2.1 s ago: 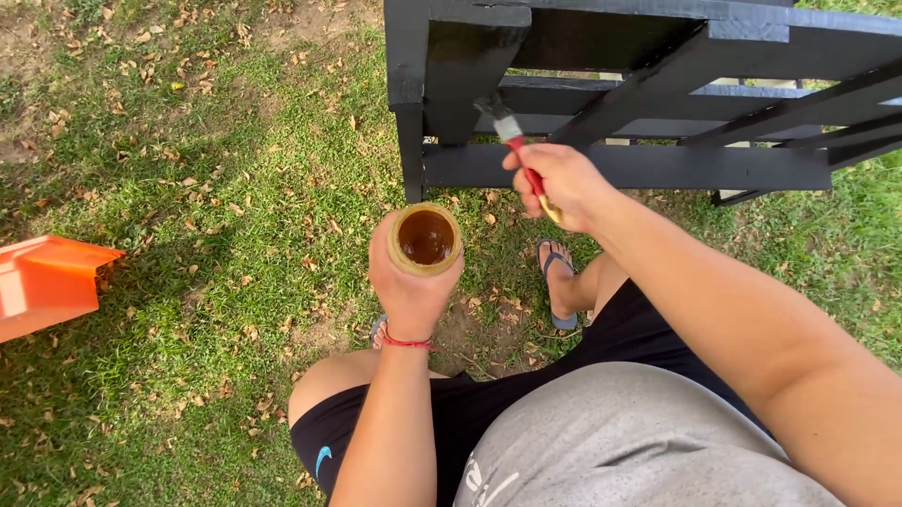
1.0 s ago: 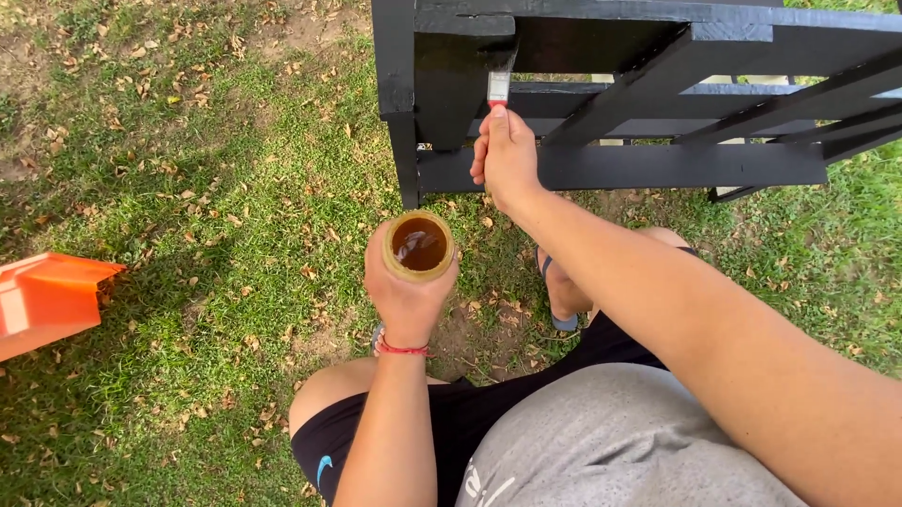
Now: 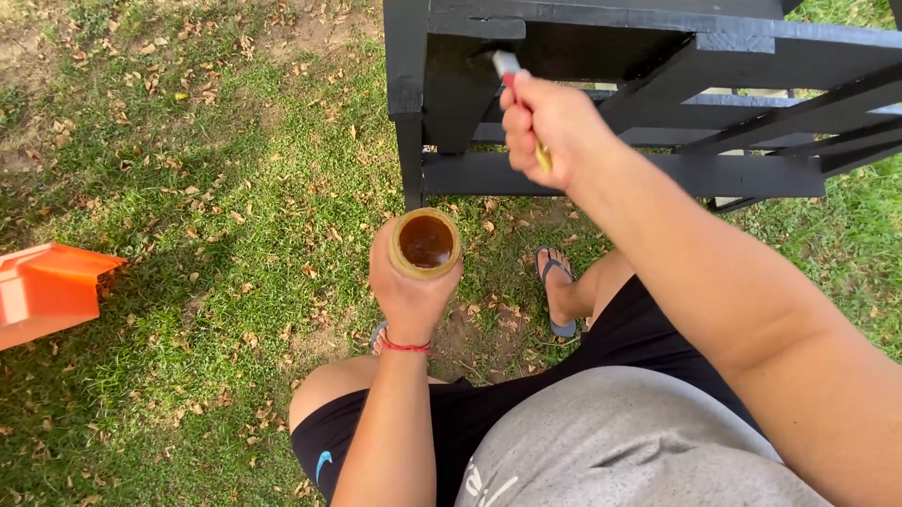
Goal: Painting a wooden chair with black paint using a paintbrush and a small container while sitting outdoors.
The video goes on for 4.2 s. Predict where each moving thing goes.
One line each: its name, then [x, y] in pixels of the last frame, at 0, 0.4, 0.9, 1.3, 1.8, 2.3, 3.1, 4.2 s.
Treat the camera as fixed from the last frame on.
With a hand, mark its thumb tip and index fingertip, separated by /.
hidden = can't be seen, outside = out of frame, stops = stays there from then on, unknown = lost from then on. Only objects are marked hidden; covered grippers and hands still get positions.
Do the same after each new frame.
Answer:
red-handled paintbrush: [516, 96] [507, 149] [499, 141] [529, 141] [550, 135] [603, 100] [527, 137] [522, 103]
right hand: [518, 84]/[505, 111] [515, 131]/[505, 152] [503, 131]/[492, 150] [532, 148]/[514, 158] [551, 138]/[533, 152] [604, 90]/[581, 108] [530, 136]/[510, 166] [522, 106]/[506, 131]

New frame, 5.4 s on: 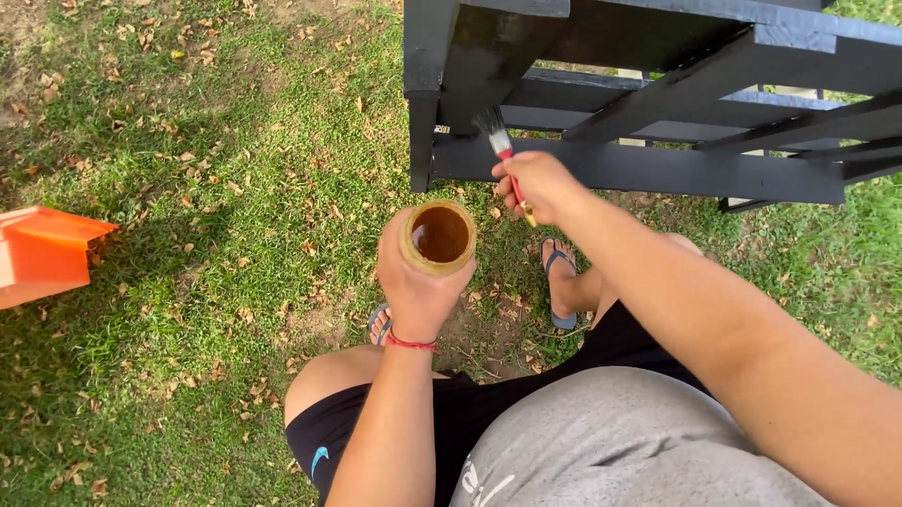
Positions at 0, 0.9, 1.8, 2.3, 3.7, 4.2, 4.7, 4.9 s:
red-handled paintbrush: [507, 162] [556, 121] [549, 153] [498, 117] [541, 162] [689, 239] [566, 189] [532, 195]
right hand: [509, 159]/[498, 175] [557, 112]/[540, 121] [557, 166]/[534, 175] [504, 124]/[485, 143] [564, 185]/[540, 174] [732, 285]/[684, 227] [525, 186]/[531, 187] [487, 195]/[500, 218]

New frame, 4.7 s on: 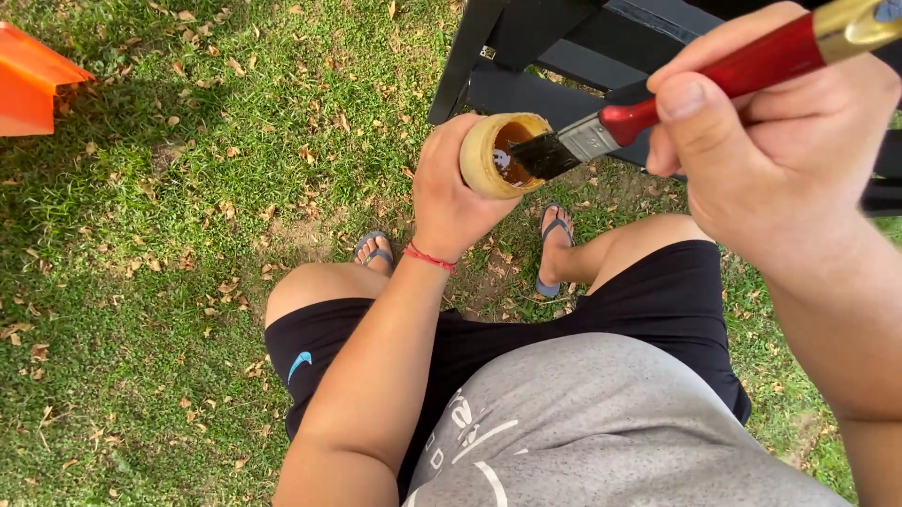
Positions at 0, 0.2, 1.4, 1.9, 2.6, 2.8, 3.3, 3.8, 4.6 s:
red-handled paintbrush: [712, 85] [659, 90] [616, 97] [646, 124] [670, 176] [655, 172] [641, 170] [650, 158] [668, 187]
small yellowish jar of brown liquid: [505, 155] [503, 156] [513, 158] [521, 154] [523, 157] [524, 157] [524, 159] [523, 157] [520, 151]
left hand: [528, 182]/[489, 123] [529, 179]/[488, 124] [533, 181]/[499, 125] [543, 182]/[509, 125] [547, 178]/[510, 121] [549, 180]/[511, 121] [549, 181]/[510, 122] [545, 178]/[509, 122] [539, 179]/[505, 119]
right hand: [667, 69]/[660, 81] [608, 77]/[603, 116] [637, 49]/[612, 83] [675, 99]/[657, 111] [642, 181]/[629, 175] [625, 178]/[611, 170] [606, 175]/[593, 164] [620, 176]/[600, 167] [679, 225]/[663, 195]

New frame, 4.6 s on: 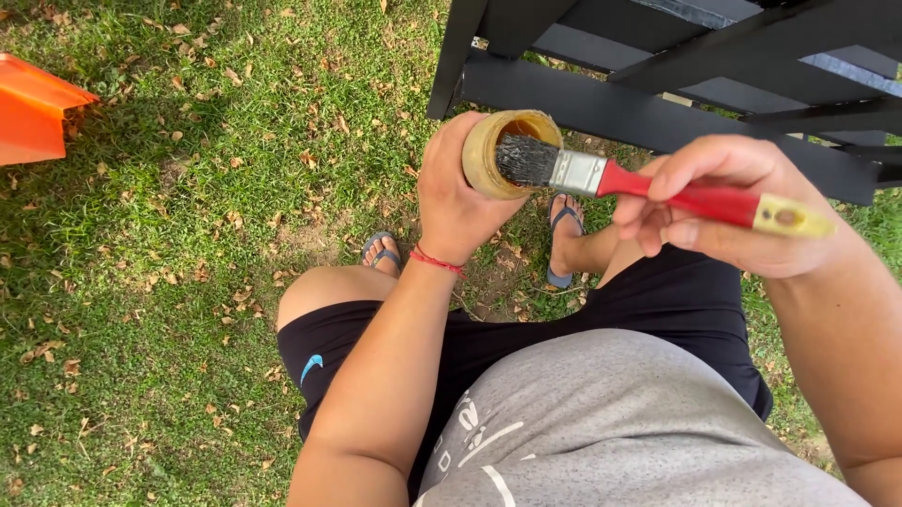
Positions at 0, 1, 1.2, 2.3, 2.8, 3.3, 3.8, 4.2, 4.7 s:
red-handled paintbrush: [662, 190] [534, 76] [521, 63] [530, 35] [521, 24] [493, 58] [518, 71] [508, 9] [521, 80]
small yellowish jar of brown liquid: [510, 154] [486, 162] [480, 161] [474, 158] [468, 163] stops
left hand: [532, 180]/[491, 121] [511, 174]/[477, 126] [505, 173]/[472, 124] [510, 172]/[470, 126] [501, 178]/[458, 126] [495, 179]/[450, 128] [496, 180]/[455, 128] [506, 176]/[462, 128] [496, 184]/[457, 130]
right hand: [676, 229]/[656, 200] [526, 100]/[526, 84] [512, 79]/[512, 68] [527, 43]/[511, 37] [522, 39]/[499, 51] [494, 67]/[479, 82] [522, 85]/[509, 86] [517, 32]/[506, 44] [529, 92]/[518, 95]

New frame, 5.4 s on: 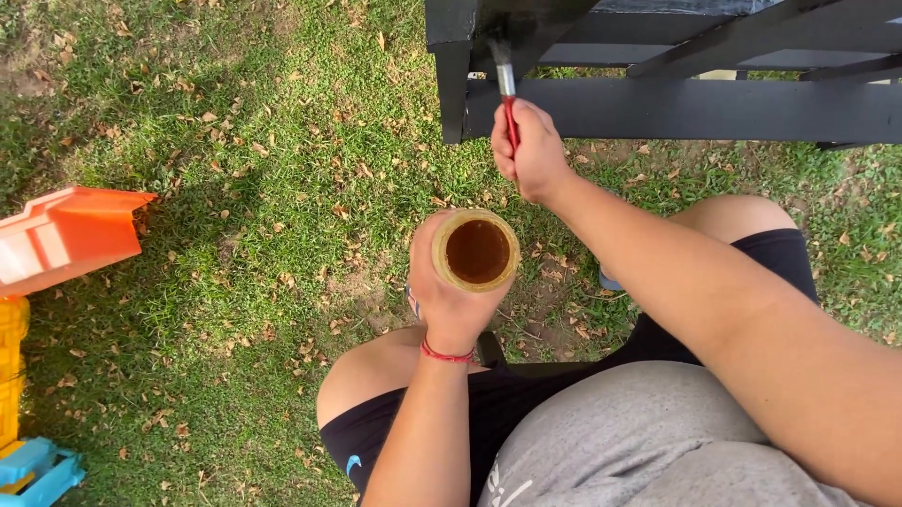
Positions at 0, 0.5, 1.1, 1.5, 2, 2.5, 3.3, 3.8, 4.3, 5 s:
red-handled paintbrush: [509, 101] [487, 87] [517, 117] [505, 72] [523, 69] [500, 88] [525, 63] [541, 89] [548, 60] [551, 82]
right hand: [513, 107]/[500, 133] [494, 99]/[483, 118] [520, 120]/[501, 135] [516, 70]/[494, 91] [528, 54]/[506, 67] [505, 97]/[483, 111] [530, 41]/[507, 59] [544, 82]/[528, 97] [553, 69]/[529, 85] [557, 82]/[535, 100]

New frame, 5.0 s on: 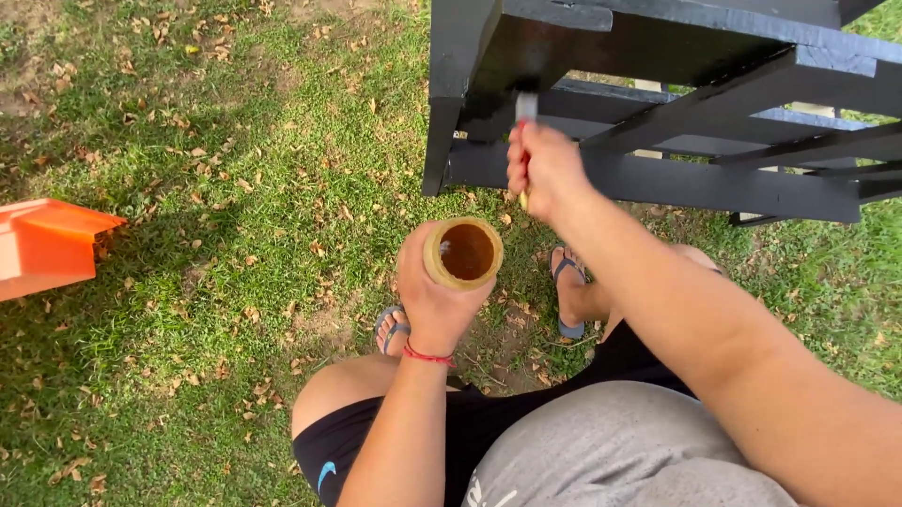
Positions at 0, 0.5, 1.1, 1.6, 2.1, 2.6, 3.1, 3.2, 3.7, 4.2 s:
red-handled paintbrush: [524, 131] [527, 121] [538, 112] [523, 132] [498, 186] [518, 140] [468, 140] [466, 142] [468, 173] [470, 188]
right hand: [529, 132]/[511, 144] [528, 128]/[512, 140] [535, 133]/[525, 120] [526, 138]/[506, 144] [509, 180]/[494, 191] [523, 145]/[504, 162] [472, 141]/[459, 159] [469, 144]/[457, 160] [470, 168]/[459, 179] [479, 178]/[466, 194]

